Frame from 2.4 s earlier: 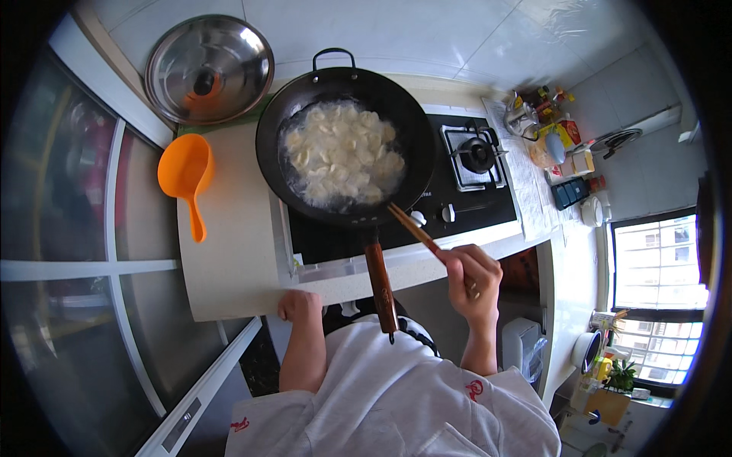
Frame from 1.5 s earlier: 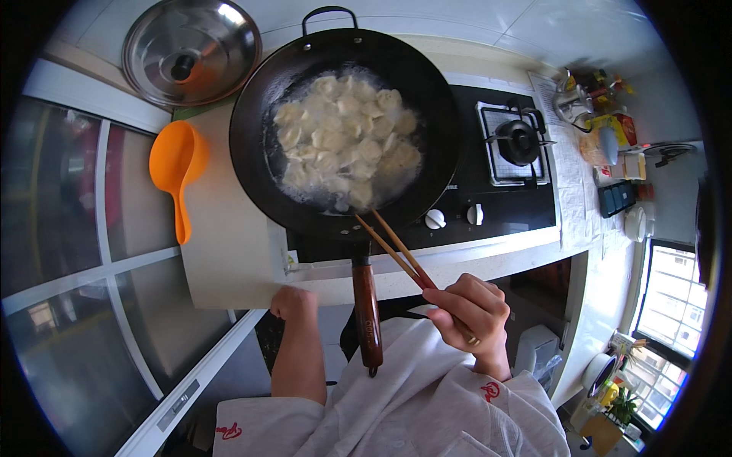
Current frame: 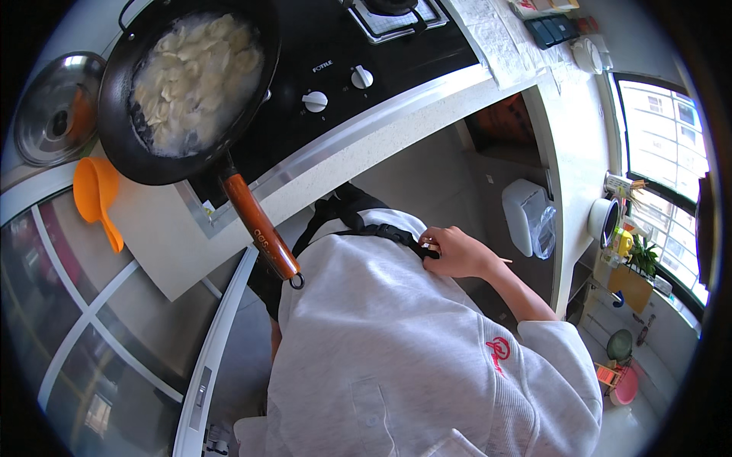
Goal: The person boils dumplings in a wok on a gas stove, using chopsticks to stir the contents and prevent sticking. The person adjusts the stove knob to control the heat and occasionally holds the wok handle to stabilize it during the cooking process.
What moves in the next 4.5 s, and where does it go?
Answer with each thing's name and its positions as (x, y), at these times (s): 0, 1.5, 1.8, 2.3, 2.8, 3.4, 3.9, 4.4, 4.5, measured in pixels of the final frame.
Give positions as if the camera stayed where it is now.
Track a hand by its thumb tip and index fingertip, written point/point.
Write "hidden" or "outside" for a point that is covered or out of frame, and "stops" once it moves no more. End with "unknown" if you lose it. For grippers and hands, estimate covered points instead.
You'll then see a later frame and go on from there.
pair of wooden chopsticks: (471, 255) (416, 248) (420, 242) (409, 243) (399, 244) (443, 215) (440, 210) (385, 152) (350, 152)
left hand: (269, 289)/(285, 285) (278, 309)/(295, 303) (278, 310)/(295, 303) (279, 308)/(296, 300) (272, 305)/(291, 296) (265, 322)/(283, 313) (272, 320)/(290, 312) (191, 288)/(209, 271) (182, 279)/(202, 262)
right hand: (428, 259)/(421, 243) (394, 268)/(379, 258) (387, 260)/(376, 249) (427, 209)/(413, 215) (384, 257)/(389, 243) (419, 224)/(418, 217) (416, 205)/(413, 212) (516, 166)/(443, 163) (491, 165)/(418, 162)

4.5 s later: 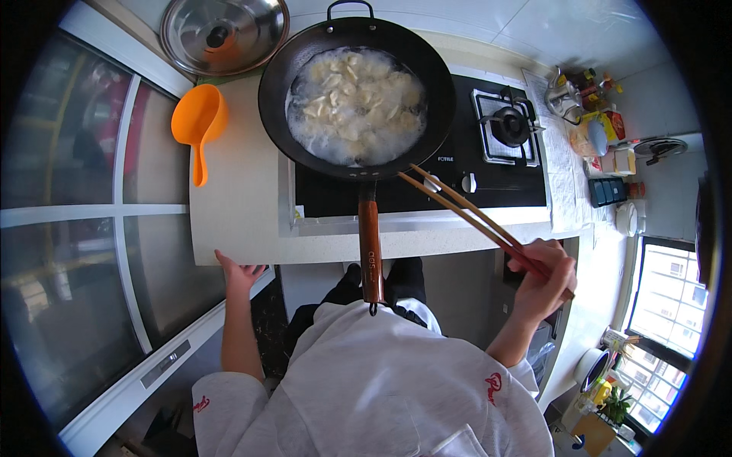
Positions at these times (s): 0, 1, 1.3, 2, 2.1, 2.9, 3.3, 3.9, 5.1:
pair of wooden chopsticks: (489, 230) (393, 117) (400, 140) (401, 188) (440, 173) (485, 211) (485, 200) (480, 227) (481, 210)
left hand: (215, 252)/(239, 251) (250, 241)/(248, 264) (251, 242)/(253, 265) (225, 258)/(248, 266) (229, 259)/(252, 265) (255, 246)/(247, 264) (263, 249)/(244, 261) (271, 253)/(243, 254) (268, 254)/(240, 253)
right hand: (565, 262)/(522, 252) (373, 107)/(384, 120) (385, 143)/(397, 141) (413, 220)/(425, 213) (489, 202)/(474, 197) (445, 196)/(439, 186) (447, 192)/(438, 189) (444, 198)/(446, 186) (440, 193)/(438, 188)

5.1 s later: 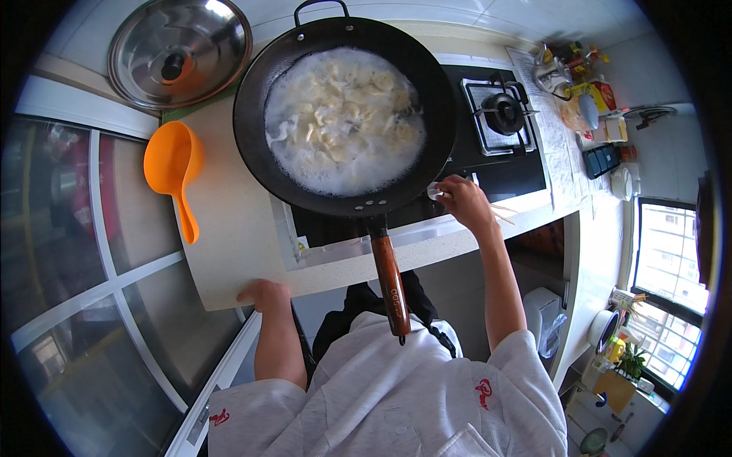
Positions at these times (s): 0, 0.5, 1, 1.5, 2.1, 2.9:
pair of wooden chopsticks: (485, 208) (483, 208) (480, 213) (478, 218) (479, 221) (482, 235)
left hand: (273, 277)/(244, 281) (264, 274)/(245, 288) (267, 272)/(246, 281) (265, 270)/(248, 281) (266, 272)/(255, 284) (250, 281)/(257, 288)
right hand: (442, 195)/(438, 190) (440, 193)/(438, 187) (439, 194)/(437, 187) (437, 195)/(437, 185) (437, 195)/(438, 184) (450, 206)/(452, 196)

